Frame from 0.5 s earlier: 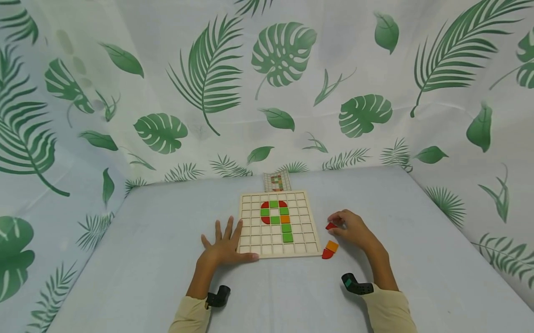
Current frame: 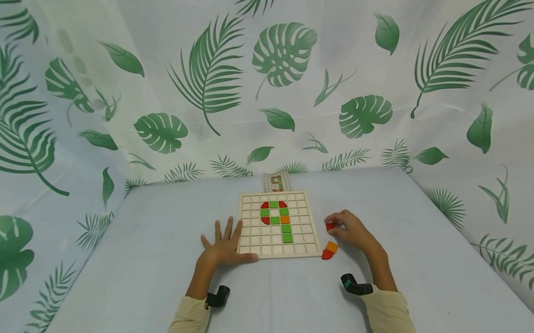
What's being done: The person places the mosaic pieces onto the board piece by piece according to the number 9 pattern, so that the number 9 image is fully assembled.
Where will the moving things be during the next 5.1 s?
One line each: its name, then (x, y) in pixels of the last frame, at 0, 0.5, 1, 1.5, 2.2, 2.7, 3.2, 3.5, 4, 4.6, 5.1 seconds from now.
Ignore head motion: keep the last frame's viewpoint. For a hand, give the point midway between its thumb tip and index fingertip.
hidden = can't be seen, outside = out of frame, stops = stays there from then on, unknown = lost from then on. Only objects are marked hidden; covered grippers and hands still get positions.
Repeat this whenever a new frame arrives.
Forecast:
red quarter-circle mosaic piece: (330, 226) (329, 226) (329, 226) (328, 228) (319, 229) (307, 233) (300, 237) (297, 240) (291, 244) stops
right hand: (335, 227) (334, 227) (333, 229) (334, 230) (326, 231) (313, 236) (306, 240) (302, 242) (297, 247) stops

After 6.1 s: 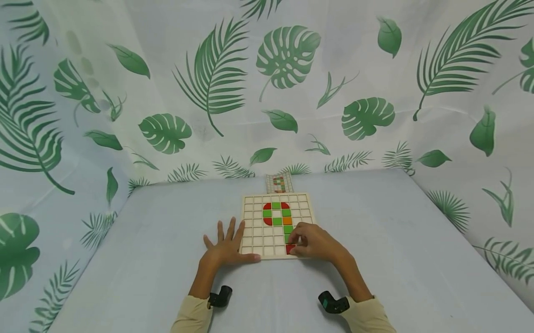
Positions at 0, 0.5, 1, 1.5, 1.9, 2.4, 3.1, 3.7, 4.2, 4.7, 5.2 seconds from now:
orange square mosaic piece: (334, 250) (334, 250) (334, 250) (334, 250) (334, 250) (334, 248) (333, 243) (332, 240) (331, 238) (330, 236) (323, 234)
right hand: (298, 247) (304, 243) (316, 240) (331, 240) (338, 242) (342, 246) (343, 243) (342, 241) (340, 239) (339, 237) (331, 235)

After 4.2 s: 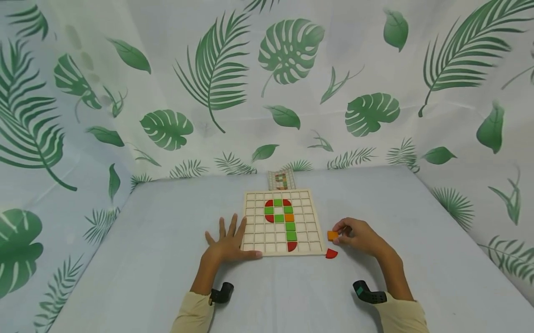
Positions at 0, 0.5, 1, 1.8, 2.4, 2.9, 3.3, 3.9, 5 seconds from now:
orange square mosaic piece: (333, 236) (332, 234) (325, 232) (307, 234) (294, 239) (286, 243) (283, 245) stops
right hand: (342, 237) (341, 234) (333, 232) (316, 234) (302, 240) (294, 245) stops

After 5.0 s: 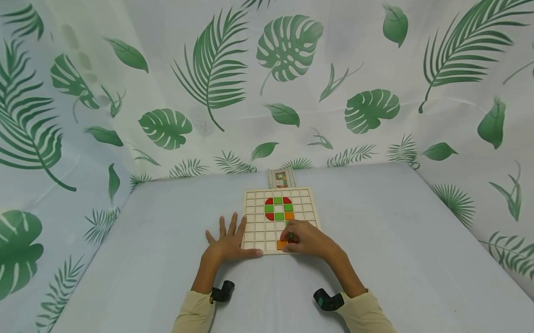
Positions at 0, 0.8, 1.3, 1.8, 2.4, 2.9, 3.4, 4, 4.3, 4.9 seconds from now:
red quarter-circle mosaic piece: (331, 253) (331, 253) (331, 253) (331, 253) (331, 253) (331, 253) (332, 251) (335, 247) (336, 245) (333, 241)
right hand: (291, 245) (290, 244) (292, 242) (297, 240) (316, 236) (331, 240) (336, 246) (341, 244) stops

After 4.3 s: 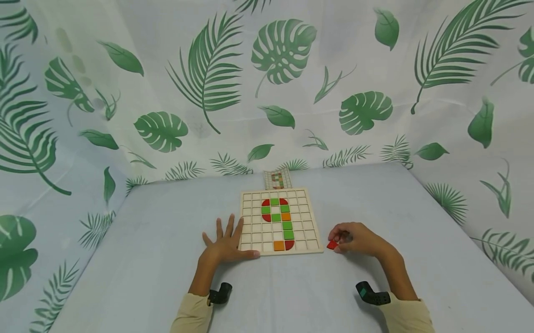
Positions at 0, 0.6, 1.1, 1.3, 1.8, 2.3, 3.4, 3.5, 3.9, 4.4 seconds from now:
red quarter-circle mosaic piece: (332, 245) (329, 240) (329, 237) (327, 236) (317, 234) (301, 236) (271, 242) (270, 243) stops
right hand: (340, 245) (339, 242) (340, 239) (338, 238) (327, 236) (312, 237) (282, 244) stops

